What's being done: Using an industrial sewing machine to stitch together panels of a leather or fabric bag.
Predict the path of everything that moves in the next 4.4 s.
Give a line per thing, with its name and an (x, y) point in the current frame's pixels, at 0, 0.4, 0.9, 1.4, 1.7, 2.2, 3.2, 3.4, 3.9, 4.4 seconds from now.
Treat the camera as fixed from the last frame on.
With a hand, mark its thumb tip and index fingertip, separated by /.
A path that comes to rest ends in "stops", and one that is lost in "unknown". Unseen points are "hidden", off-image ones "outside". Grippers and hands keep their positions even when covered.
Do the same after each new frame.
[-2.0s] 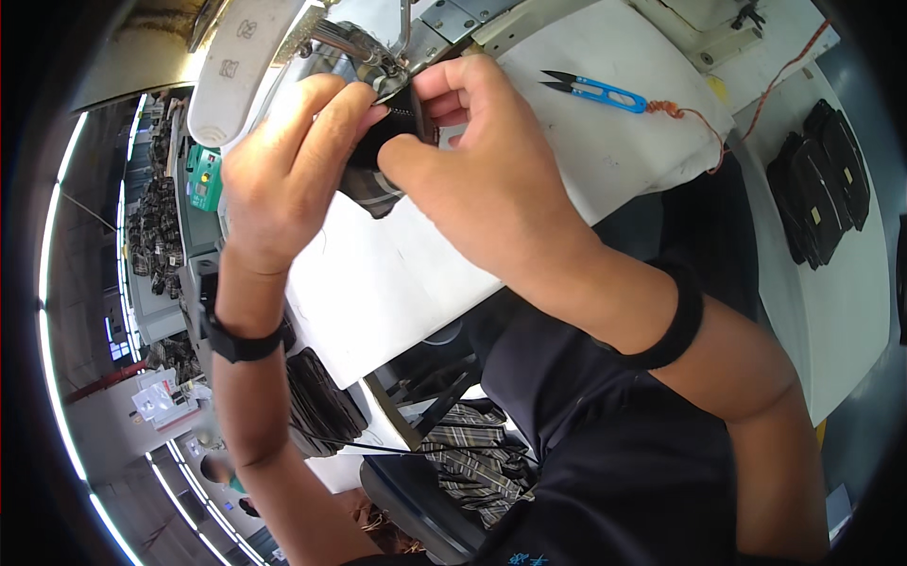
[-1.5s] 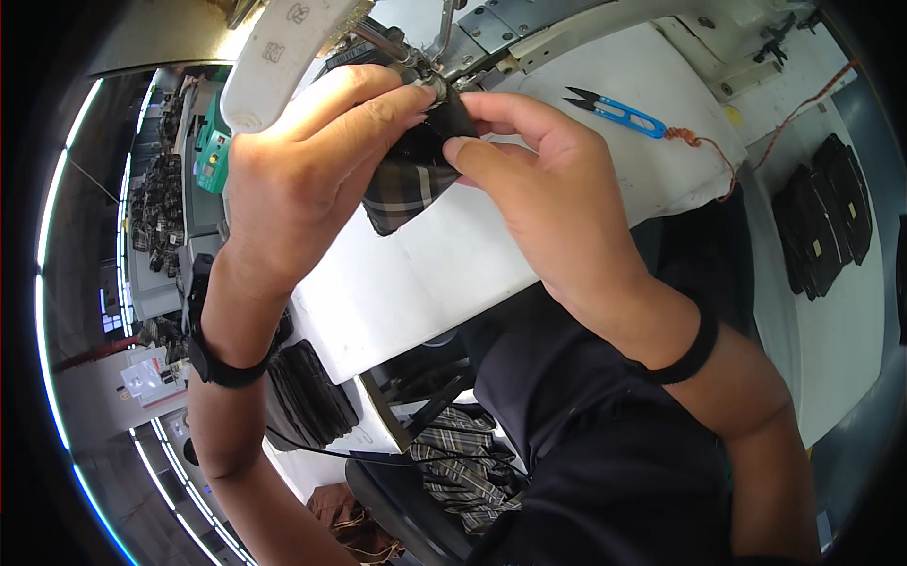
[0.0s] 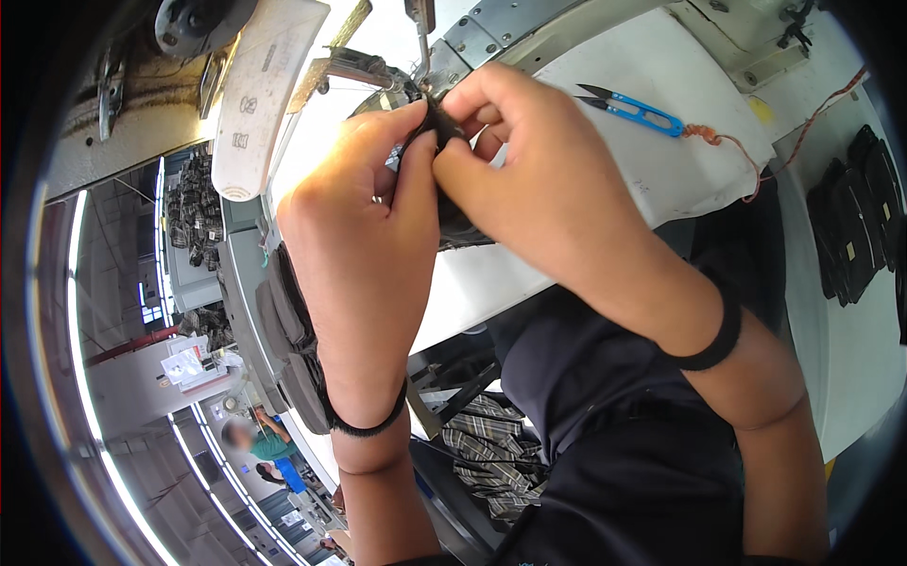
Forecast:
plaid pouch with white brand label: (422, 163) (419, 190) (411, 196) (367, 162) (329, 212) (319, 234) (417, 149) (425, 206) (424, 214) (408, 189)
left hand: (421, 147)/(414, 127) (399, 154)/(398, 118) (393, 149)/(394, 119) (418, 154)/(415, 126) (438, 148)/(430, 125) (439, 125)/(424, 109) (403, 191)/(399, 141) (379, 184)/(408, 116) (391, 181)/(422, 133) (399, 165)/(425, 124)
right hand: (443, 156)/(461, 119) (477, 165)/(481, 159) (472, 167)/(459, 126) (476, 184)/(451, 142) (485, 186)/(461, 168) (468, 155)/(426, 125) (436, 167)/(457, 117) (465, 173)/(465, 134) (468, 175)/(460, 143) (463, 157)/(455, 130)

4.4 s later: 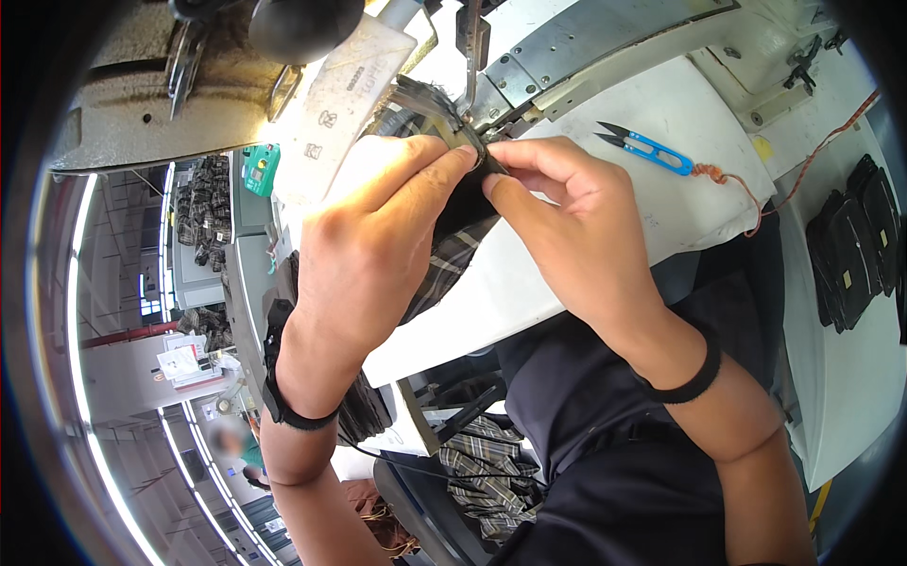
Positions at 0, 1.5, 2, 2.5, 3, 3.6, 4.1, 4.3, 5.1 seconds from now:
plaid pouch with white brand label: (442, 212) (488, 281) (472, 217) (470, 245) (464, 247) (443, 204) (416, 172) (418, 145) (421, 191)
blue thread snips: (648, 149) (648, 149) (648, 149) (648, 149) (648, 149) (648, 149) (648, 149) (640, 153) (618, 164)
left hand: (436, 189)/(464, 153) (462, 170)/(451, 141) (501, 269)/(491, 232) (439, 298)/(454, 265) (424, 346)/(407, 294) (390, 280)/(402, 236) (367, 216)/(394, 188) (363, 188)/(393, 165) (404, 256)/(394, 225)
right hand: (495, 186)/(487, 160) (494, 157)/(504, 189) (492, 185)/(504, 161) (526, 236)/(533, 236) (546, 271)/(551, 274) (509, 189)/(514, 198) (501, 154)/(511, 169) (588, 148)/(595, 141) (608, 153)/(601, 138)

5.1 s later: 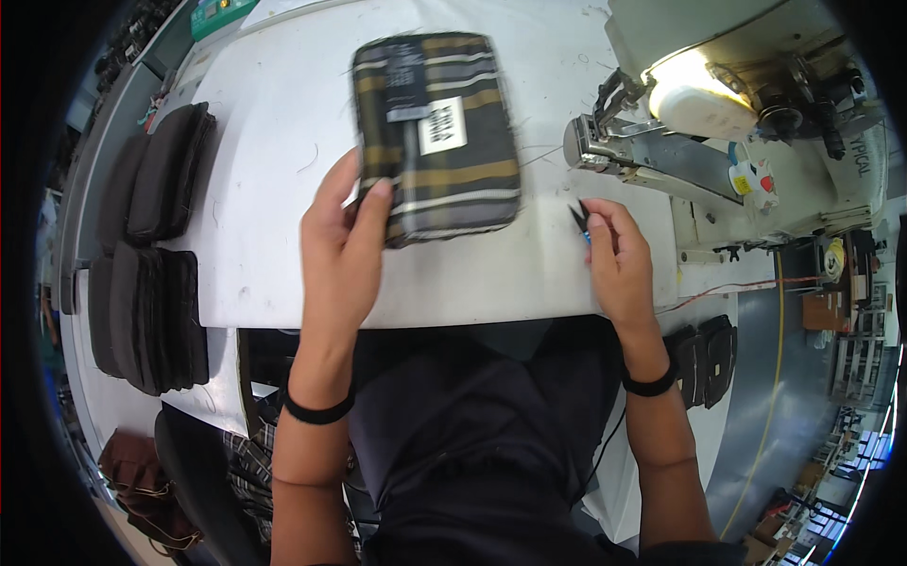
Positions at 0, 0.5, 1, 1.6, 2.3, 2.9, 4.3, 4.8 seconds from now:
plaid pouch with white brand label: (434, 137) (383, 197) (392, 197) (384, 225) (388, 260) hidden hidden hidden
blue thread snips: (585, 231) (535, 267) (526, 267) (610, 247) (608, 257) (609, 256) (618, 202) (603, 203)
plaid zippered gusset loop: hidden hidden hidden hidden hidden hidden (275, 436) (208, 486)
left hand: (383, 185)/(382, 147) (342, 272)/(330, 229) (350, 277)/(337, 230) (320, 282)/(292, 242) (310, 264)/(296, 314) (327, 297)/(325, 215) (276, 429)/(275, 438) (200, 489)/(199, 476)
right hand: (592, 219)/(590, 206) (506, 230)/(491, 221) (496, 244)/(486, 243) (590, 242)/(600, 223) (596, 247)/(603, 233) (597, 253)/(605, 236) (621, 205)/(622, 183) (627, 207)/(629, 178)

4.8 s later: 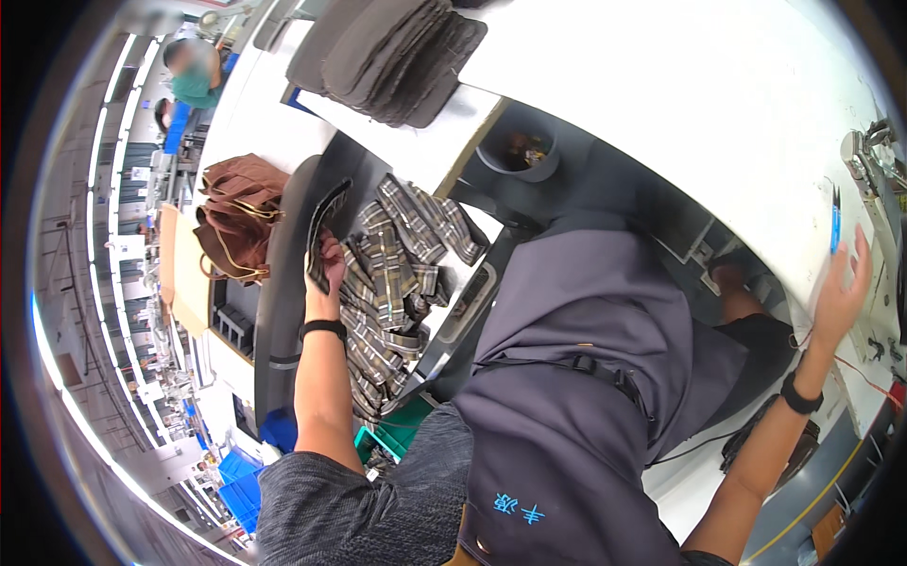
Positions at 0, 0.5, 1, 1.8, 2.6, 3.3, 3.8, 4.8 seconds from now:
plaid zippered gusset loop: (323, 233) (645, 229) (684, 259) (729, 228) (760, 196) (694, 126) (750, 167) (750, 167)
left hand: (309, 234)/(318, 223) (644, 219)/(674, 251) (695, 265)/(694, 299) (733, 236)/(740, 245) (655, 117)/(664, 133) (647, 33)/(645, 38) (704, 32)/(707, 28) (538, 29)/(539, 11)
right hand: (845, 244)/(855, 224) (685, 283)/(700, 249) (735, 258)/(724, 259) (720, 288)/(705, 277) (781, 256)/(784, 243) (691, 255)/(695, 253) (782, 319)/(804, 307) (784, 469)/(763, 479)

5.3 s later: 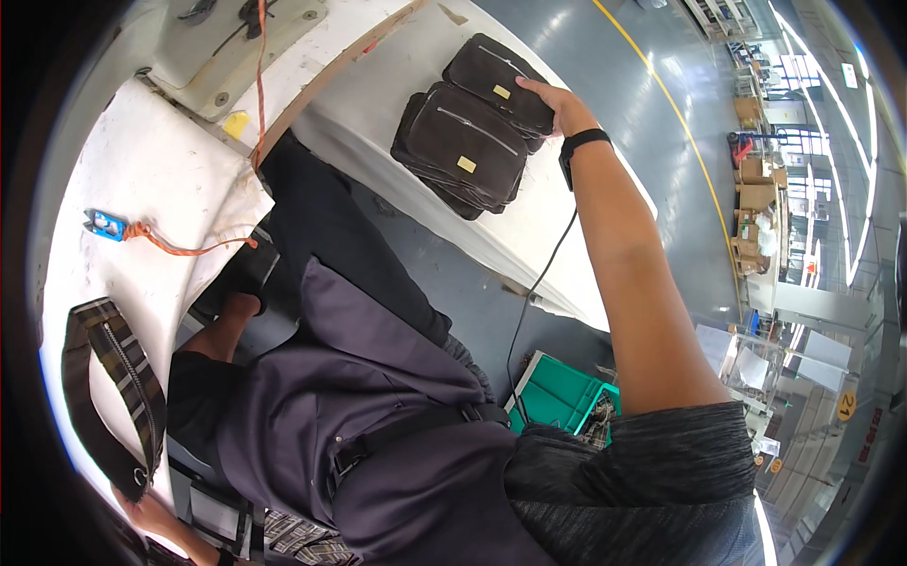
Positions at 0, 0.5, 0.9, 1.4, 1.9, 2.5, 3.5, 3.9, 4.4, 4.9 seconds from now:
plaid zippered gusset loop: (115, 396) (115, 396) (115, 396) (115, 396) (115, 396) (115, 396) (115, 396) (112, 389) (97, 393) (98, 389)
dark bag panel with gold badge and plaid lining: (503, 83) (507, 83) (508, 80) (515, 56) (530, 96) (480, 129) (484, 100) (289, 554) (164, 427) (168, 414)
left hand: (123, 480)/(110, 474) (122, 477)/(108, 469) (123, 475)/(109, 468) (120, 473)/(108, 465) (119, 468)/(107, 459) (119, 465)/(108, 455) (116, 468)/(114, 459) (95, 421)/(86, 397) (94, 432)/(111, 409) (111, 420)/(103, 408)
right hand: (511, 80)/(527, 100) (527, 82)/(536, 100) (536, 84)/(539, 93) (542, 63)/(544, 65) (564, 116)/(551, 107) (519, 157)/(530, 165) (546, 88)/(543, 73) (323, 544)/(318, 534) (104, 409)/(100, 388) (105, 397)/(99, 389)

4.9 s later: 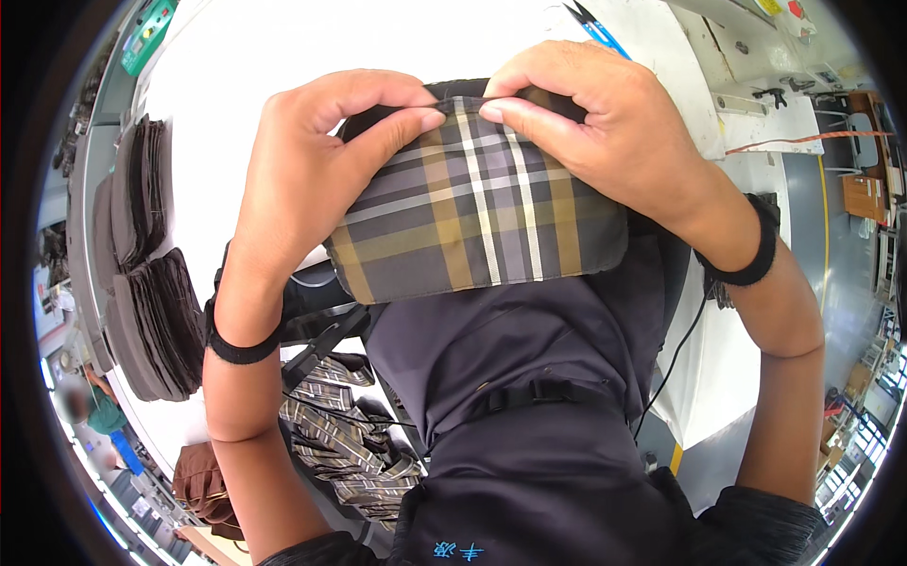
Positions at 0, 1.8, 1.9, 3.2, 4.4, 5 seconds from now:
plaid zippered gusset loop: (456, 91) (496, 135) (496, 135) (525, 116) (537, 118) (602, 231)
dark bag panel with gold badge and plaid lining: (475, 201) (481, 232) (482, 232) (492, 215) (490, 220) (462, 157)
left hand: (428, 125)/(425, 107) (412, 167)/(423, 143) (407, 163)/(418, 141) (400, 153)/(404, 132) (419, 144)/(418, 130) (434, 46)/(431, 47)
right hand: (497, 109)/(502, 96) (560, 163)/(573, 147) (561, 160)/(574, 146) (581, 136)/(591, 135) (586, 123)/(596, 113) (521, 85)/(536, 105)

